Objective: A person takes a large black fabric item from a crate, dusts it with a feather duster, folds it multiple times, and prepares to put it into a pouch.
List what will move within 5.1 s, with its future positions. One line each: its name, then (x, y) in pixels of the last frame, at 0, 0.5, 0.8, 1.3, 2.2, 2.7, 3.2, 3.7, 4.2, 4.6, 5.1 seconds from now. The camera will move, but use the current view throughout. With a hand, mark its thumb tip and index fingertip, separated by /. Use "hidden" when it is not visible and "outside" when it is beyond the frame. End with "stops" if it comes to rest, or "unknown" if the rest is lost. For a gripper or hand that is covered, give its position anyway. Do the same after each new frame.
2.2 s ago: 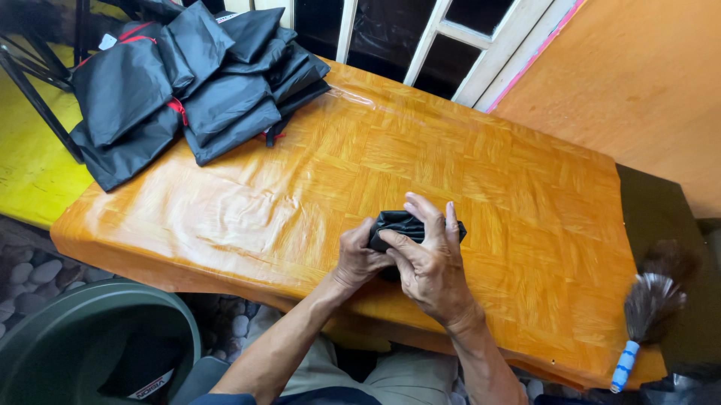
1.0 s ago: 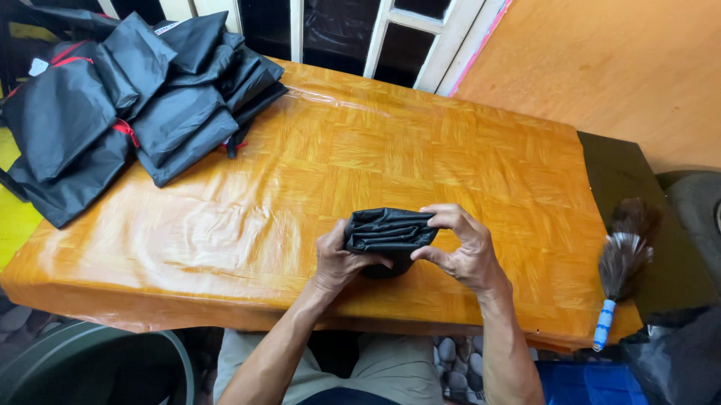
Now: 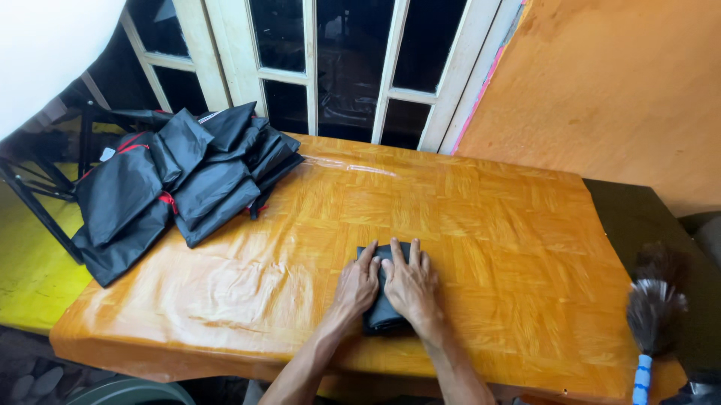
folded black fabric: (385, 290) (391, 286) (396, 276) (395, 263) (399, 258) (431, 270) (385, 221) (378, 219) (372, 218) (392, 225) (411, 270)
left hand: (377, 265)/(378, 246) (370, 266)/(370, 249) (364, 261)/(361, 244) (360, 262)/(348, 238) (359, 239)/(372, 245) (424, 235)/(410, 249) (366, 209)/(375, 224) (354, 212)/(365, 231) (349, 215)/(363, 227) (369, 210)/(366, 219) (412, 247)/(390, 254)
right hand: (387, 264)/(394, 245) (410, 275)/(422, 256) (419, 303)/(441, 275) (395, 281)/(419, 264) (383, 298)/(399, 276) (434, 236)/(442, 253) (433, 248)/(444, 234) (367, 263)/(377, 268) (374, 269)/(388, 268) (416, 243)/(442, 237) (417, 245)/(428, 229)

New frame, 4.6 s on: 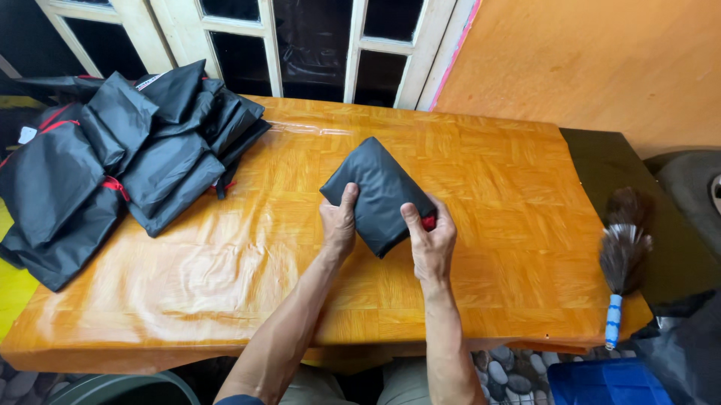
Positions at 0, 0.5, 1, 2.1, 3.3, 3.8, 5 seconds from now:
folded black fabric: (377, 195) (399, 238) (391, 244) (412, 231) (384, 253) (371, 264) (355, 261)
left hand: (352, 181)/(349, 190) (398, 215)/(375, 223) (376, 204)/(368, 215) (421, 239)/(391, 215) (388, 221)/(362, 217) (374, 225)/(362, 237) (375, 211)/(361, 225)
right hand: (405, 213)/(430, 204) (404, 214)/(414, 196) (385, 215)/(398, 205) (425, 243)/(433, 218) (395, 207)/(398, 229) (379, 209)/(378, 221) (376, 228)/(377, 214)

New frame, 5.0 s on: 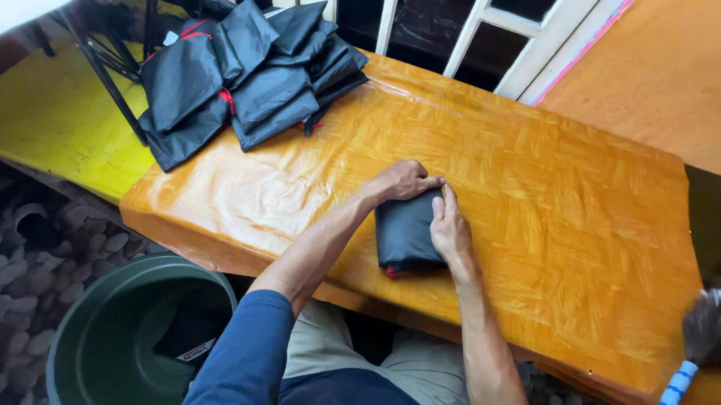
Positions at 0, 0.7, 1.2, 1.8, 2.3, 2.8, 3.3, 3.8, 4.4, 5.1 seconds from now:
folded black fabric: (409, 231) (412, 216) (424, 197) (381, 221) (411, 206) (418, 208) (391, 235) (440, 317) (494, 241) (508, 258)
black pouch with red zipper: (182, 81) (182, 81) (182, 81) (182, 81) (182, 81) (181, 87) (274, 111) (405, 199) (421, 202) (429, 213)
left hand: (446, 188)/(426, 198) (432, 201)/(407, 183) (433, 258)/(407, 203) (391, 214)/(384, 206) (377, 191)/(378, 195) (360, 193)/(361, 190) (406, 216)/(406, 209) (445, 305)/(424, 294) (502, 278)/(517, 248) (418, 192)/(438, 191)
right hand: (441, 205)/(445, 193) (433, 202)/(430, 206) (420, 194)/(432, 207) (398, 185)/(408, 190) (271, 136)/(262, 131) (194, 105)/(204, 93) (320, 101)/(324, 99) (470, 195)/(474, 196) (501, 259)/(502, 249) (538, 258)/(536, 260)

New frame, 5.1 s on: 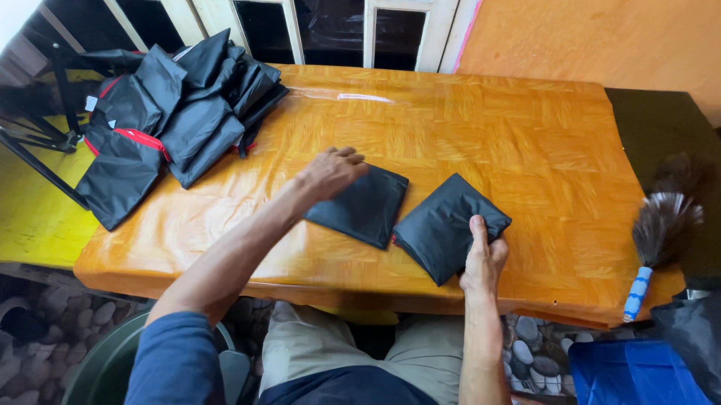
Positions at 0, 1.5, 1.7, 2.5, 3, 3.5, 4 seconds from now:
folded black fabric: (451, 227) (465, 245) (433, 260) (405, 241) (424, 225) stops
black pouch with red zipper: (360, 206) (359, 167) (372, 173) (366, 177) (389, 138) (357, 143) (362, 140)
left hand: (355, 188)/(372, 182) (338, 152)/(332, 153) (360, 170)/(353, 167) (367, 212)/(359, 210) (382, 197)/(399, 186) (402, 185)/(409, 176) (392, 171)/(400, 171)
right hand: (475, 220)/(477, 222) (490, 229)/(480, 230) (463, 238)/(454, 235) (419, 220)/(424, 211) (414, 211)/(425, 170) (413, 201)/(429, 163) (397, 203)/(416, 165)

